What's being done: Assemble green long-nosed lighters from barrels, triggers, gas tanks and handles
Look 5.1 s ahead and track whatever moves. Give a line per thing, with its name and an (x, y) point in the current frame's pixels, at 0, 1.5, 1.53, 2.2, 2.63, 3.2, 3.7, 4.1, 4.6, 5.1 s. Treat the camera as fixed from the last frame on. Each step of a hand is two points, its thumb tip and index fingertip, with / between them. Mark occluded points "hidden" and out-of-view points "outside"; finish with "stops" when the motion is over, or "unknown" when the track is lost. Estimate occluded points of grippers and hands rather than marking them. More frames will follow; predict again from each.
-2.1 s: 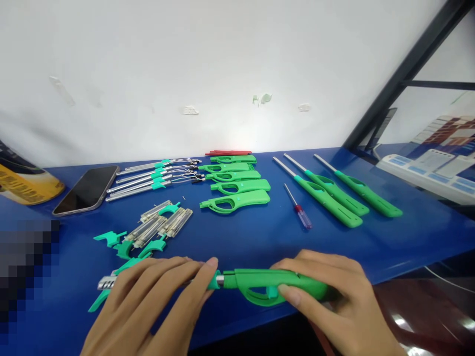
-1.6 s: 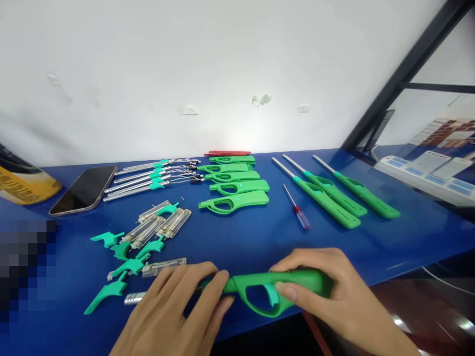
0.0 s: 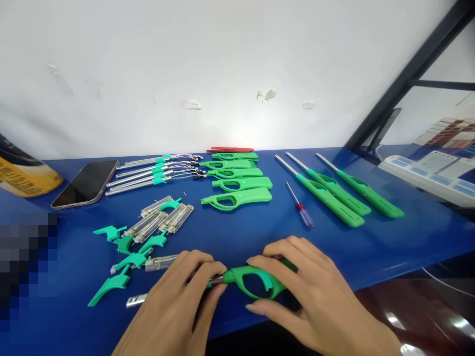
green handle cover shell: (273, 275) (300, 236) stops
left hand: (217, 281)/(229, 273) (213, 278)/(229, 281) (213, 278)/(228, 282) (215, 283)/(220, 286) (213, 279)/(222, 284) (210, 271)/(227, 275) (208, 276)/(233, 269) (202, 282)/(233, 265) (211, 279)/(231, 255) (186, 289)/(229, 270)
right hand: (250, 303)/(250, 268) (260, 292)/(248, 275) (261, 293)/(248, 275) (263, 295)/(245, 274) (264, 293)/(245, 275) stops

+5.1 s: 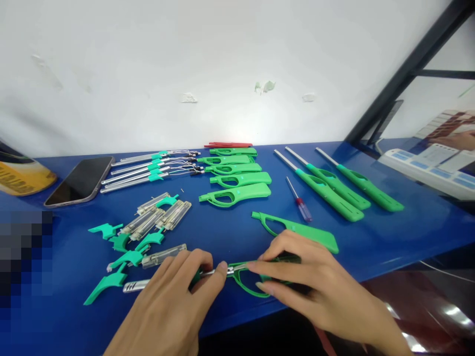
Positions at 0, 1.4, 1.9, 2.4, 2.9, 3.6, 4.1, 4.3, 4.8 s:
left hand: (183, 286)/(226, 266) (209, 282)/(239, 272) (209, 280)/(239, 271) (209, 283)/(238, 270) (207, 282)/(239, 272) (200, 284)/(245, 265) (199, 284)/(248, 262) (197, 289)/(247, 265) (202, 290)/(248, 262)
right hand: (264, 285)/(243, 271) (258, 289)/(262, 270) (260, 286)/(258, 270) (261, 284)/(265, 269) (259, 285)/(273, 277) (298, 255)/(275, 268) (293, 255)/(268, 266) (292, 257)/(273, 273) (288, 264)/(271, 273)

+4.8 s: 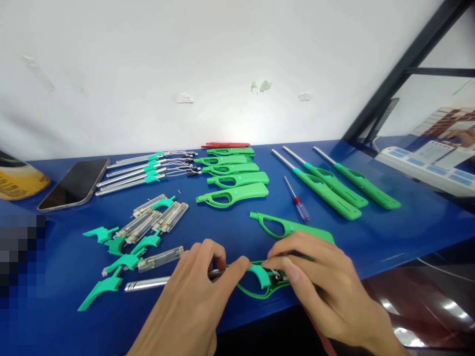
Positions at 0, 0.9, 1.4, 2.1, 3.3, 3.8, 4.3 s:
left hand: (200, 292)/(245, 262) (205, 287)/(244, 264) (205, 293)/(247, 267) (198, 290)/(243, 266) (205, 286)/(246, 266) (201, 287)/(246, 268) (205, 284)/(248, 265)
right hand: (285, 264)/(269, 273) (266, 276)/(258, 269) (268, 273)/(257, 268) (272, 256)/(283, 284) (323, 251)/(310, 242) (301, 282)/(287, 280) (298, 278)/(286, 280)

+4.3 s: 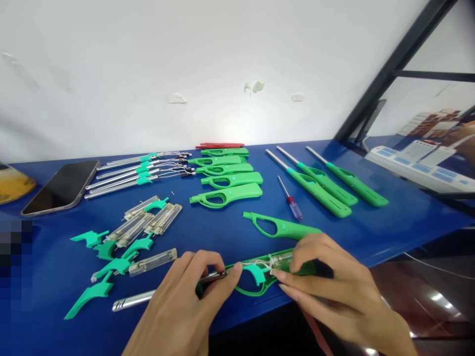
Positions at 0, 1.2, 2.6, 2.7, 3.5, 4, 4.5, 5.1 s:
left hand: (198, 287)/(242, 266) (198, 290)/(240, 269) (201, 292)/(239, 275) stops
right hand: (291, 277)/(278, 279) (276, 285)/(261, 266) (274, 285)/(261, 270) (271, 285)/(259, 270) (263, 283)/(256, 273) (266, 284)/(259, 274) (267, 278)/(254, 272) (269, 279)/(254, 274)

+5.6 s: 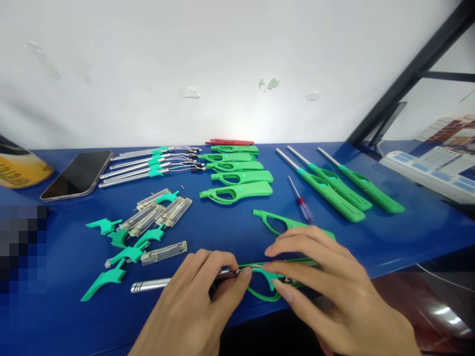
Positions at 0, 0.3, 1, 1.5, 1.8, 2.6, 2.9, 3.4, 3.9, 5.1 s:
left hand: (213, 286)/(250, 273) (213, 285)/(251, 273) (216, 284)/(251, 274) (218, 284)/(250, 273) (220, 284)/(250, 271) stops
right hand: (281, 279)/(266, 273) (280, 280)/(266, 273) (277, 269)/(264, 272) (278, 271)/(258, 266) (281, 274)/(261, 267) (279, 275)/(258, 270) (279, 275)/(259, 270) (278, 276)/(258, 273) (281, 279)/(264, 273) (293, 281)/(259, 264)

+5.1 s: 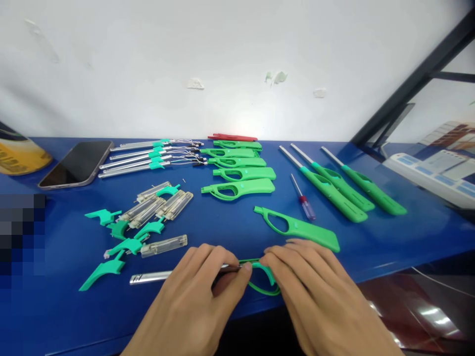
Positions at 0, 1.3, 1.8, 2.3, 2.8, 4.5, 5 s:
green lighter body with metal barrel: (244, 266) (245, 266) (245, 266) (244, 269) (241, 270) (241, 282) (242, 281)
green handle cover shell: (300, 227) (300, 227) (304, 227) (289, 271) (286, 272) (298, 290) (300, 289)
left hand: (224, 280)/(250, 271) (223, 281)/(251, 271) (214, 278)/(250, 260) (222, 279)/(247, 256) (210, 278)/(246, 255) unknown
right hand: (294, 278)/(260, 260) (326, 246)/(308, 229) (333, 243)/(317, 227) (329, 285)/(301, 269) (324, 284)/(293, 265) (313, 300)/(298, 272) (309, 301)/(295, 271)

